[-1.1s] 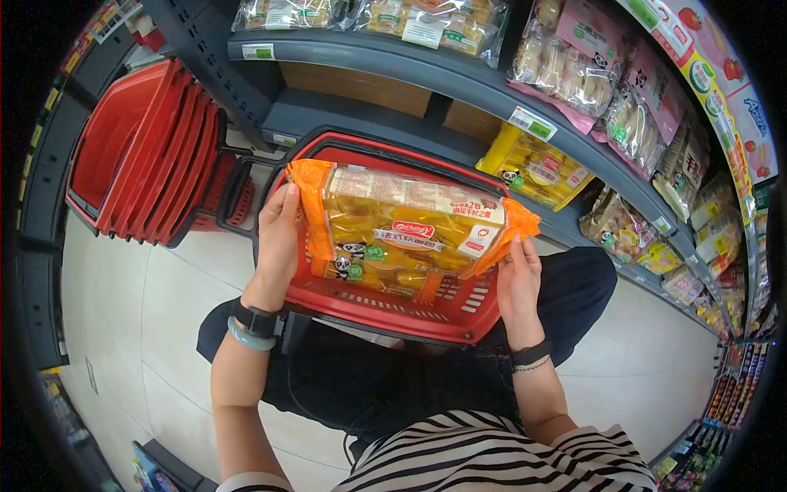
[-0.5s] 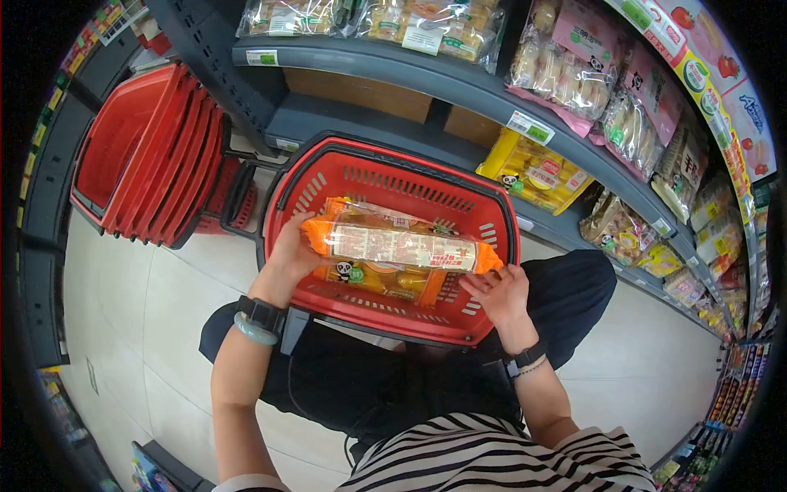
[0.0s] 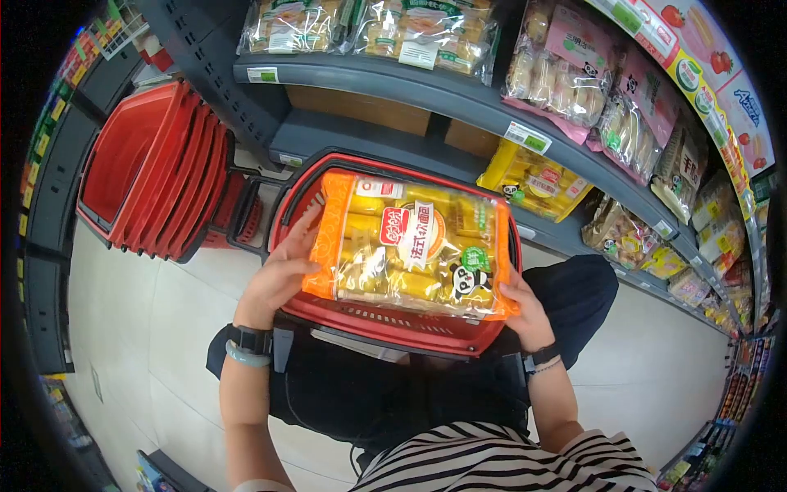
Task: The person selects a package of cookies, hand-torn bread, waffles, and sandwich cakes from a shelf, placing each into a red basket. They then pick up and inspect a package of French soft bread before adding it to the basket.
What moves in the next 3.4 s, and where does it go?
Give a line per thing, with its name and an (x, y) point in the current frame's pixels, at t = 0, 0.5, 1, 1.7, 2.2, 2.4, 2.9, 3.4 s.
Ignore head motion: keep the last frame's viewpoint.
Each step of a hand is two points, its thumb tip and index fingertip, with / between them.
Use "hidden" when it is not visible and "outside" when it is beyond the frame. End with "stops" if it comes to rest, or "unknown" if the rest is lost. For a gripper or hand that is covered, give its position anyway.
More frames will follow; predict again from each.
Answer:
left hand: (319, 258)/(326, 212) (311, 227)/(321, 218) (311, 231)/(311, 210) (327, 248)/(312, 207) (322, 252)/(315, 210) (321, 251)/(315, 213) (319, 248)/(314, 218) (332, 244)/(321, 218)
right hand: (499, 284)/(491, 256) (502, 251)/(491, 239) (511, 248)/(505, 248) (521, 252)/(520, 233) (521, 254)/(518, 237) (518, 252)/(515, 237) (503, 245)/(499, 233) (502, 233)/(485, 232)

